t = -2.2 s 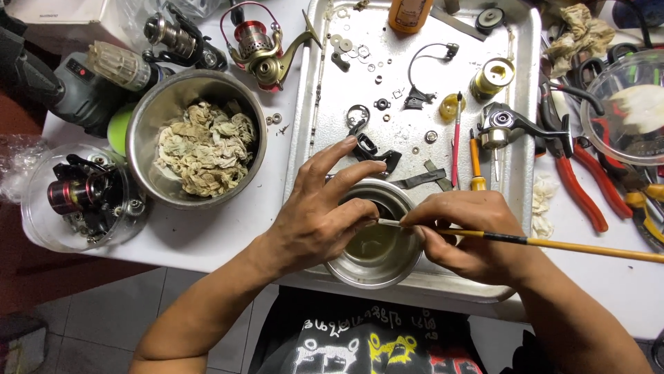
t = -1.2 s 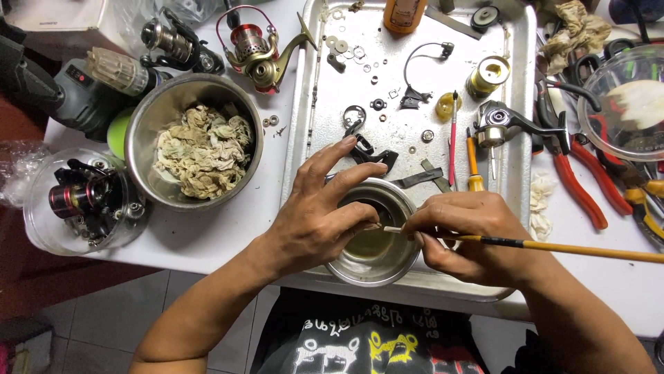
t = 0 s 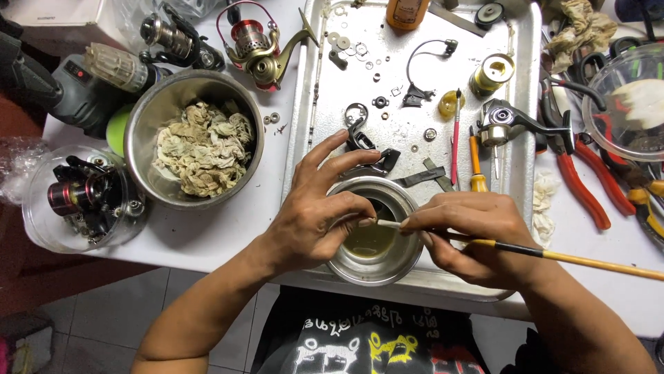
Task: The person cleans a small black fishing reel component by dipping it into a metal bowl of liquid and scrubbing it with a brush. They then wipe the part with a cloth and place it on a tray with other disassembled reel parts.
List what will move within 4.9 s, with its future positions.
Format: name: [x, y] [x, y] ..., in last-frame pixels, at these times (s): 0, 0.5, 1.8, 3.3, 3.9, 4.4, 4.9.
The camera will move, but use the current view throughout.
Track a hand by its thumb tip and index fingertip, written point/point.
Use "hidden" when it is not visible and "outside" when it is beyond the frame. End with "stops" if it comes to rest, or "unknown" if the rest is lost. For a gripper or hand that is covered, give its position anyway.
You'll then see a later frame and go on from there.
long yellow-handled brush: [527, 250] [526, 255] [515, 275] [518, 274] [521, 265] stops
right hand: [420, 234]/[406, 230] [423, 230]/[407, 226] [410, 239]/[398, 228] [406, 242]/[400, 231] [410, 236]/[400, 227] stops

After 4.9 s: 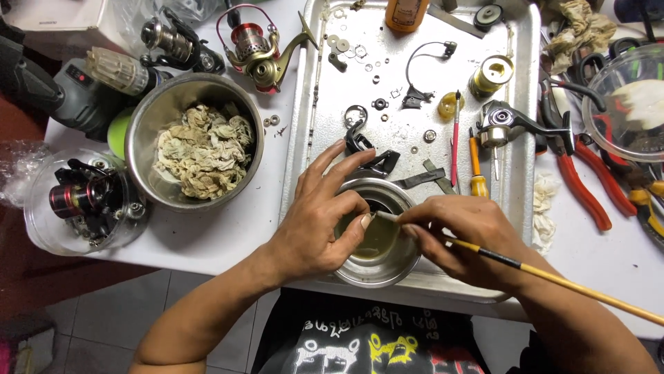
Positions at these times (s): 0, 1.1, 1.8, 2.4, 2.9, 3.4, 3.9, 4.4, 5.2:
long yellow-handled brush: [518, 265] [519, 248] [516, 243] [520, 260] [521, 237] [508, 244] [508, 257] [511, 252] [504, 277]
right hand: [408, 234]/[400, 225] [409, 229]/[406, 227] [411, 230]/[409, 227] [408, 234]/[402, 230] [417, 219]/[416, 218] [407, 237]/[407, 229] [410, 241]/[401, 235] [413, 244]/[402, 238] [412, 250]/[403, 244]

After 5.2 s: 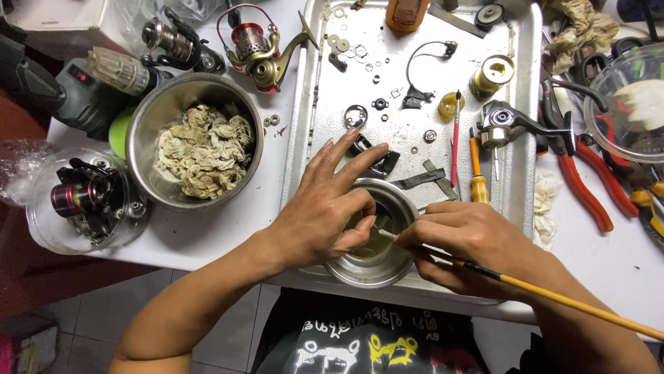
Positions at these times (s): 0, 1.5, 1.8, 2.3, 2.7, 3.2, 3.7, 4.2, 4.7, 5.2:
long yellow-handled brush: [503, 277] [481, 310] [486, 312] [483, 325] [494, 354] hidden hidden [567, 228] [588, 203] [556, 199]
tiny thin reel part: [373, 222] [406, 217] [413, 210] [410, 204] [406, 194] hidden hidden hidden hidden hidden
crumpled stained wiping cloth: hidden hidden hidden [213, 137] [223, 144] [430, 189] [372, 173] [357, 159] [356, 180] [366, 186]
left hand: [373, 219]/[362, 213] [360, 226]/[360, 198] [255, 151]/[250, 124] [218, 146]/[212, 131] [200, 132]/[197, 123] [428, 195]/[428, 179] [379, 152]/[382, 136] [361, 144]/[355, 116] [368, 159]/[357, 137] [379, 164]/[365, 138]
right hand: [410, 250]/[401, 244] [415, 224]/[416, 219] [420, 217]/[425, 210] [417, 212]/[423, 207] [414, 206]/[417, 201] [445, 196]/[448, 190] [488, 158]/[496, 147] [525, 130]/[511, 106] [616, 146]/[554, 128] [540, 145]/[530, 107]

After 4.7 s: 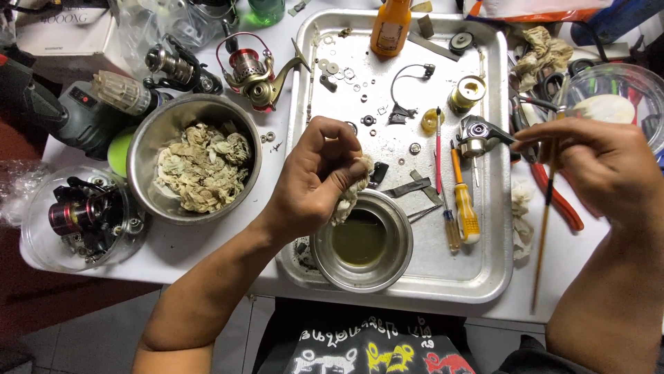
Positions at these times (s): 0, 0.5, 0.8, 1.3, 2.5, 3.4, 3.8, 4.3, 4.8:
long yellow-handled brush: [549, 192] [534, 191] [527, 212] stops
crumpled stained wiping cloth: [353, 187] [363, 193] [383, 183] [391, 195] [386, 187] [244, 121] [204, 114] [196, 160] [196, 160]
left hand: [363, 167]/[353, 148] [373, 172]/[360, 149] [380, 170]/[376, 152] [388, 186]/[376, 158] [378, 168]/[376, 150] [227, 85]/[217, 77] [172, 85]/[171, 71] [189, 123]/[174, 96] [370, 155]/[357, 133]
right hand: [576, 153]/[524, 138] [514, 153]/[502, 121] [511, 153]/[519, 128] [410, 194]/[423, 182] [414, 183]/[422, 177] [406, 71]/[416, 71] [411, 56]/[417, 55] [478, 126]/[481, 120] [510, 124]/[501, 109]

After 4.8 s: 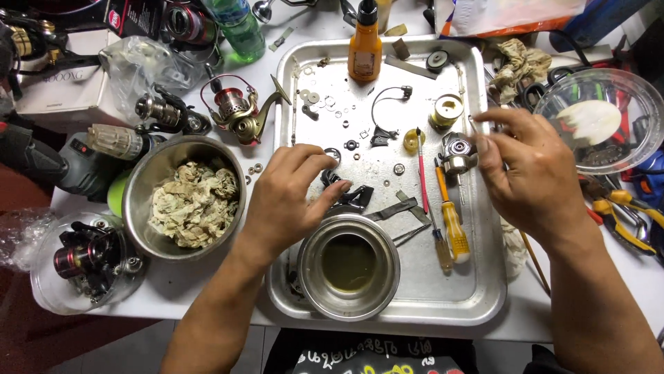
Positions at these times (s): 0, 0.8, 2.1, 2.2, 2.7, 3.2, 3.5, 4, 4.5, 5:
black reel rotor frame: [344, 189] [344, 189] [345, 187] [345, 189] [347, 196] [350, 157] [369, 143] [355, 150] [319, 145] [320, 151]
left hand: [346, 186]/[333, 164] [312, 167]/[304, 168] [291, 162]/[283, 138] [291, 163]/[285, 140] [304, 164]/[301, 149] [317, 145]/[315, 122] [362, 154]/[350, 110] [336, 138]/[350, 126] [324, 149]/[323, 111] [319, 151]/[328, 119]
right hand: [481, 146]/[473, 131] [450, 144]/[444, 130] [335, 200]/[349, 176] [332, 199]/[350, 179] [341, 197]/[348, 179] [368, 151]/[364, 144] [388, 134]/[379, 123] [371, 141]/[363, 141] [360, 163]/[364, 156] [355, 166]/[363, 165]

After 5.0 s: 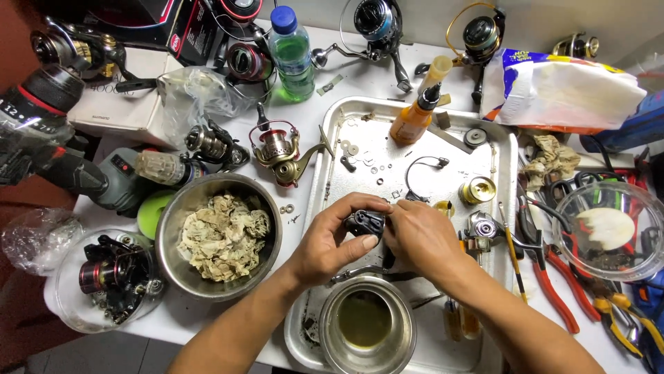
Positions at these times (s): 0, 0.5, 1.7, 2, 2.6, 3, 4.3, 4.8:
black reel rotor frame: [365, 222] [373, 227] [370, 232] [364, 234] [359, 228] [362, 227] [372, 240] [360, 216]
small thin metal clip: hidden [404, 231] [378, 247] [372, 254] [370, 241] [371, 240] hidden hidden
left hand: [374, 239]/[384, 204] [384, 245]/[385, 210] [382, 249]/[362, 232] [377, 253]/[348, 235] [372, 240]/[345, 229] [381, 240]/[356, 229] [375, 258]/[387, 225] [353, 222]/[367, 199]
right hand: [387, 228]/[393, 227] [413, 240]/[412, 241] [378, 251]/[376, 252] [376, 256]/[376, 258] [372, 248]/[373, 251] [372, 244]/[374, 246] [389, 258]/[381, 220] [484, 213]/[491, 221]

